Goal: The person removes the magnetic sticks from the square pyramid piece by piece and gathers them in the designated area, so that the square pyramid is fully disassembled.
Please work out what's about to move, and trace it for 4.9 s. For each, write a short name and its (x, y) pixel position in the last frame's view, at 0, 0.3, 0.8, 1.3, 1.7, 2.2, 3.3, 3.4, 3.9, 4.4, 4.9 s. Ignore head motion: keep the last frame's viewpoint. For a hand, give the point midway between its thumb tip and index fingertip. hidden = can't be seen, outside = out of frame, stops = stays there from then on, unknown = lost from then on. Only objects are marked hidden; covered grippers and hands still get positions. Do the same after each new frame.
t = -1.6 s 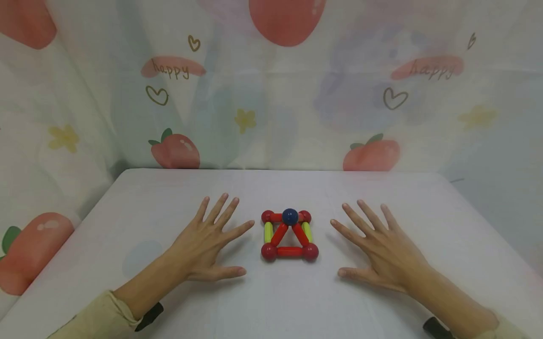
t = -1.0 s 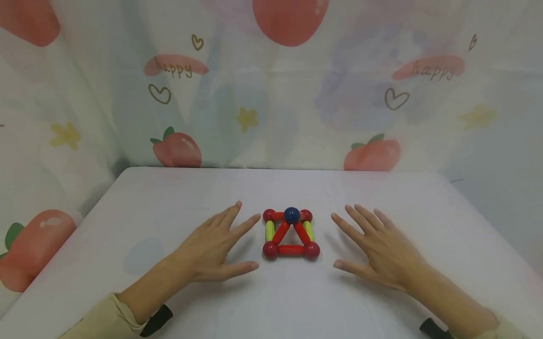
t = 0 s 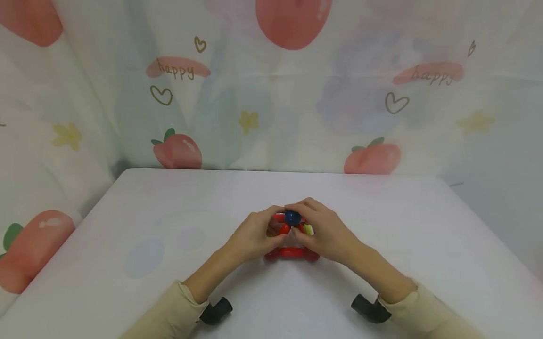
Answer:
blue magnetic ball: (293, 218) (292, 217) (292, 218) (309, 213) (331, 213) (373, 210) (389, 214) stops
red magnetic stick: (283, 232) (282, 230) (283, 230) (284, 230) (284, 229) (284, 230) (284, 229) (284, 230) (284, 230) (285, 232) (264, 236)
left hand: (297, 225) (296, 225) (297, 226) (297, 226) (297, 226) (297, 227) (297, 227) (297, 227) (298, 227) (299, 228) (276, 237)
right hand: (299, 221) (299, 220) (301, 220) (316, 216) (339, 216) (380, 212) (396, 214) (397, 213) (373, 220) (322, 251) (321, 251)

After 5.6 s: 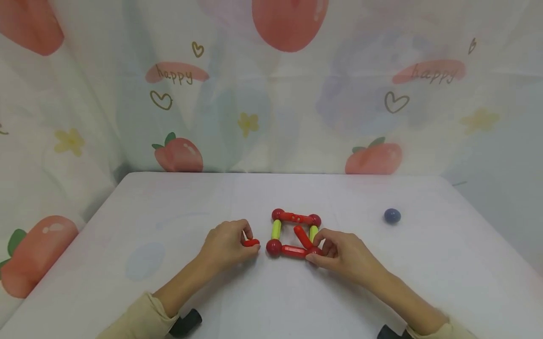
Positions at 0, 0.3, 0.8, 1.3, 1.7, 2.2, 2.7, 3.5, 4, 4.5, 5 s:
red magnetic stick: (250, 243) (244, 230) (226, 215) (216, 212) stops
red magnetic stick: (288, 217) (288, 218) (284, 221) (284, 221) (284, 221) (284, 221) (287, 221) (261, 218) (253, 225) (249, 225) (230, 224)
red magnetic ball: (274, 248) (274, 248) (275, 254) (276, 255) stops
red magnetic ball: (278, 215) (278, 216) (273, 220) (273, 220) (273, 220) (273, 220) (272, 221) stops
left hand: (264, 244) (256, 234) (236, 216) (225, 214) (227, 212) (284, 219) (303, 226) (278, 221) (270, 227) (266, 229) (246, 225)

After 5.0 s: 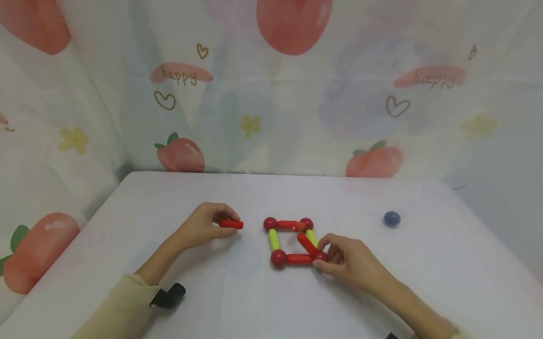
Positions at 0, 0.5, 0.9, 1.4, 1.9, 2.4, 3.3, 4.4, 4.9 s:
red magnetic stick: (232, 224) (210, 223) stops
red magnetic stick: (300, 226) (300, 226) (300, 226) (298, 228) (292, 242) (278, 229) (271, 236) (209, 231) (204, 233)
red magnetic stick: (307, 244) (307, 244) (307, 244) (306, 246) (310, 253) (316, 255) stops
red magnetic stick: (300, 259) (300, 259) (300, 259) (300, 261) (307, 271) (315, 273) stops
red magnetic stick: (288, 224) (288, 224) (288, 224) (285, 227) (280, 240) (277, 252) stops
yellow-green magnetic stick: (274, 239) (274, 239) (274, 239) (272, 243) (273, 268) (282, 279) stops
yellow-green magnetic stick: (312, 237) (312, 237) (312, 237) (311, 239) (305, 244) stops
red magnetic ball: (278, 258) (278, 258) (278, 258) (278, 262) (289, 284) (301, 291) (306, 290) stops
red magnetic ball: (270, 224) (270, 224) (270, 224) (267, 227) (265, 246) (263, 266) stops
red magnetic ball: (306, 224) (306, 224) (306, 224) (304, 225) (291, 237) stops
left hand: (247, 226) (225, 226) (225, 225) (267, 227) (302, 243) (291, 232) (281, 240) (220, 234) (215, 236)

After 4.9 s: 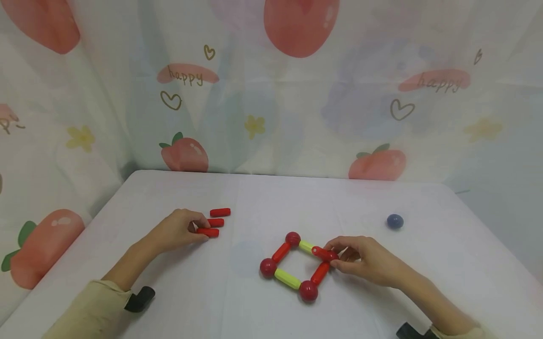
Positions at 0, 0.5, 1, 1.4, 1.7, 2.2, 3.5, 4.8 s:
red magnetic stick: (322, 253) (319, 252) (313, 247) (311, 249) (308, 252) (304, 243) (206, 243) (205, 244)
red magnetic stick: (320, 273) (319, 272) (311, 269) (307, 270) (306, 270) (306, 267) (306, 267) (311, 257)
red magnetic stick: (281, 252) (281, 251) (285, 239) hidden hidden hidden (287, 229) (287, 229)
yellow-green magnetic stick: (288, 279) (287, 278) (282, 267) (281, 265) (280, 264) (279, 261) (276, 253) hidden
red magnetic ball: (332, 257) (331, 256) (329, 258) (327, 262) (326, 262) (325, 262) (325, 261) (326, 248)
red magnetic ball: (309, 291) (307, 290) (293, 279) (287, 275) (286, 275) (285, 272) (285, 272) (292, 276)
red magnetic ball: (268, 267) (267, 266) hidden hidden hidden hidden (267, 236) (261, 238)
red magnetic ball: (293, 239) (293, 238) (299, 230) (302, 230) (303, 229) (305, 229) (304, 230) (297, 225)
left hand: (218, 235) (232, 235) (307, 247) (319, 251) (316, 253) (312, 243) (215, 245) (323, 253)

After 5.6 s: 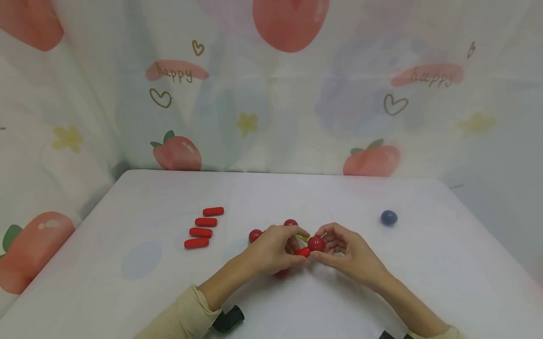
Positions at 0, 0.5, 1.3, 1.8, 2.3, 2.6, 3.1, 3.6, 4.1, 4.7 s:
red magnetic stick: (302, 252) (303, 254) (298, 252) (298, 253) (299, 254) (299, 255) (310, 253) (315, 251) (295, 254) (281, 260)
red magnetic stick: (278, 228) (278, 228) (278, 228) (278, 228) (278, 228) (278, 228) (290, 228) (292, 229) (293, 230) (289, 232)
yellow-green magnetic stick: hidden hidden hidden hidden hidden hidden hidden (297, 252) (281, 251) (287, 251)
yellow-green magnetic stick: (302, 238) (306, 240) (306, 246) (306, 246) (306, 246) (306, 246) (320, 251) (319, 240) stops
red magnetic ball: (316, 245) (318, 249) (330, 238) (379, 234) (401, 232) stops
red magnetic ball: (282, 273) hidden hidden hidden hidden hidden (294, 273) (307, 269) (303, 265) (300, 267)
red magnetic ball: (255, 236) (259, 232) (261, 229) (261, 229) (261, 229) (261, 229) (267, 232) (270, 236) stops
red magnetic ball: (291, 224) (296, 227) (297, 228) (297, 228) (297, 228) (297, 228) (304, 228) stops
left hand: (318, 251) (317, 256) (312, 256) (312, 257) (313, 258) (312, 257) (323, 255) (326, 253) (304, 258) (290, 262)
right hand: (323, 247) (324, 249) (338, 241) (384, 237) (407, 233) (409, 231) (379, 239) (326, 263) (311, 267) (306, 269)

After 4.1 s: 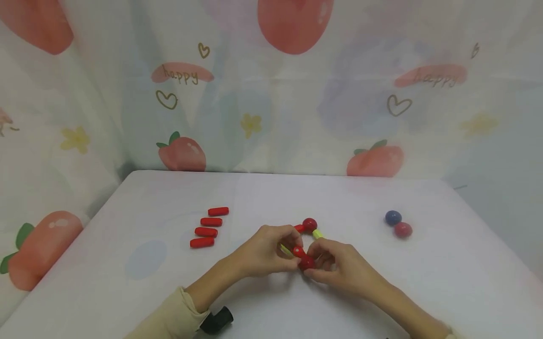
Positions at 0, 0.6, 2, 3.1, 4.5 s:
red magnetic stick: (300, 253) (285, 259) (221, 255) (201, 254) (201, 254)
yellow-green magnetic stick: (286, 250) (291, 250) (294, 250) (294, 250) (296, 258)
yellow-green magnetic stick: (318, 235) (320, 237) (325, 239) (325, 239) (299, 230)
red magnetic ball: (307, 265) (305, 267) (305, 268) (306, 267) (315, 255)
red magnetic ball: (310, 225) (311, 226) (319, 229) (319, 229) (281, 227)
left hand: (309, 257) (295, 262) (229, 258) (229, 252) (310, 259)
right hand: (315, 266) (310, 268) (311, 268) (312, 270) (323, 258)

